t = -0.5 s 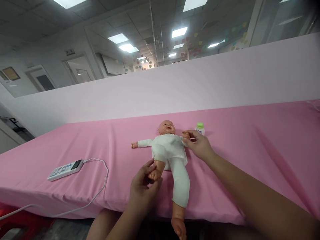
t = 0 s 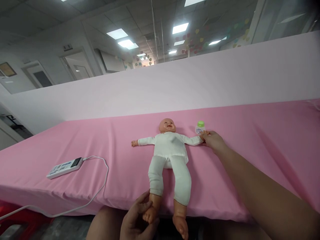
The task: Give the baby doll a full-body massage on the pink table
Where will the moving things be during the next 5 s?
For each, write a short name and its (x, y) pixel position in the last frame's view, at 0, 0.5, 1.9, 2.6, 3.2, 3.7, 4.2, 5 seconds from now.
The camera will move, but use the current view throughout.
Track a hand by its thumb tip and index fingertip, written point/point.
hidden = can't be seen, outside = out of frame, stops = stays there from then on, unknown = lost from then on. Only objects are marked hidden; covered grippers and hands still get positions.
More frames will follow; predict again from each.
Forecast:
left hand: (154, 218)/(152, 205) (160, 188)/(156, 179) (153, 211)/(149, 199) (160, 172)/(154, 164) (152, 183)/(146, 172) (145, 213)/(144, 199) (127, 178)/(128, 174) (140, 148)/(136, 143)
right hand: (200, 135)/(203, 133) (193, 131)/(197, 123) (199, 133)/(203, 134) (179, 144)/(174, 140) (191, 132)/(193, 126) (205, 138)/(209, 139) (191, 147)/(194, 138) (182, 219)/(178, 193)

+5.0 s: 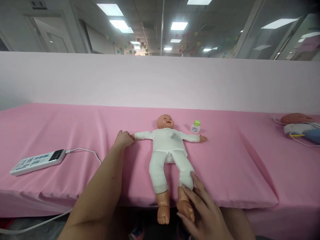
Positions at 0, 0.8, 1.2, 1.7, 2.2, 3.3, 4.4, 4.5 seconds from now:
left hand: (136, 142)/(131, 138) (160, 132)/(160, 128) (164, 140)/(168, 140) unknown
right hand: (184, 211)/(184, 187) (190, 178)/(192, 161) (173, 156)/(173, 145) (192, 201)/(189, 183) (195, 206)/(190, 188) (191, 189)/(188, 173) (180, 157)/(179, 146) (178, 153)/(177, 142)

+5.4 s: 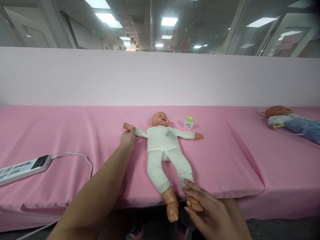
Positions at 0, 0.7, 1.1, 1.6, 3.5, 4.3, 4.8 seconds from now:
left hand: (134, 128)/(135, 129) (161, 139)/(163, 130) (155, 134)/(156, 128) unknown
right hand: (191, 203)/(183, 187) (174, 163)/(171, 151) (177, 168)/(174, 155) (191, 207)/(184, 190) (189, 212)/(181, 196) (173, 157)/(174, 143) (192, 189)/(191, 173)

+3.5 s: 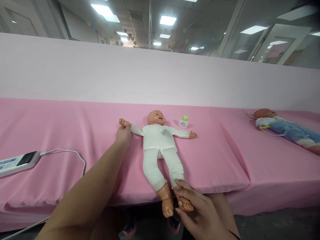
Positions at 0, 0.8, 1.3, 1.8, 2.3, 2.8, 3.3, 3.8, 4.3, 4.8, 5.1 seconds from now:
left hand: (130, 123)/(131, 125) (153, 135)/(155, 128) (132, 126)/(132, 126) (130, 125)/(130, 127) (153, 135)/(154, 128) (152, 135)/(150, 127) (125, 126)/(123, 127) (125, 129)/(120, 126) (154, 129)/(152, 124) (164, 135)/(158, 128) (163, 134)/(157, 128)
right hand: (182, 206)/(175, 191) (168, 154)/(169, 141) (185, 185)/(185, 169) (183, 203)/(179, 188) (175, 157)/(176, 147) (173, 160)/(173, 149) (182, 204)/(175, 190) (188, 205)/(177, 189) (194, 188)/(189, 179) (179, 143)/(178, 141) (171, 135)/(174, 138)

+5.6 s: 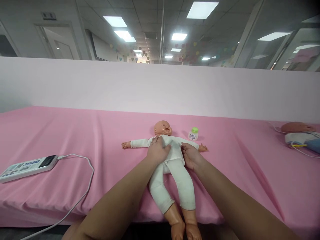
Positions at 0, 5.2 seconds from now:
baby doll in a white outfit: (168, 154) (163, 150)
left hand: (169, 145)/(165, 140) (155, 162)/(155, 168)
right hand: (180, 144)/(178, 145) (167, 148)/(172, 144)

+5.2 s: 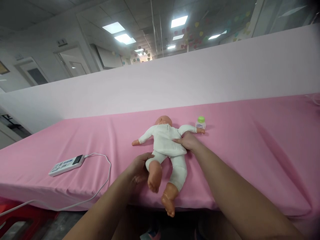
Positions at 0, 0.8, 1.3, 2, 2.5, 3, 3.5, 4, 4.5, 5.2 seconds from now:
left hand: (157, 154)/(159, 159) (161, 145)/(158, 136) (155, 146)/(162, 140) (161, 148)/(163, 140) (159, 143)/(161, 148) unknown
right hand: (172, 140)/(177, 136) (173, 137)/(176, 136) (164, 146)/(161, 141) (161, 158)/(163, 142) (162, 148)/(165, 148) (167, 140)/(164, 140) (169, 141)/(165, 136) (168, 145)/(166, 132) (169, 136)/(167, 134) (169, 137)/(169, 127)

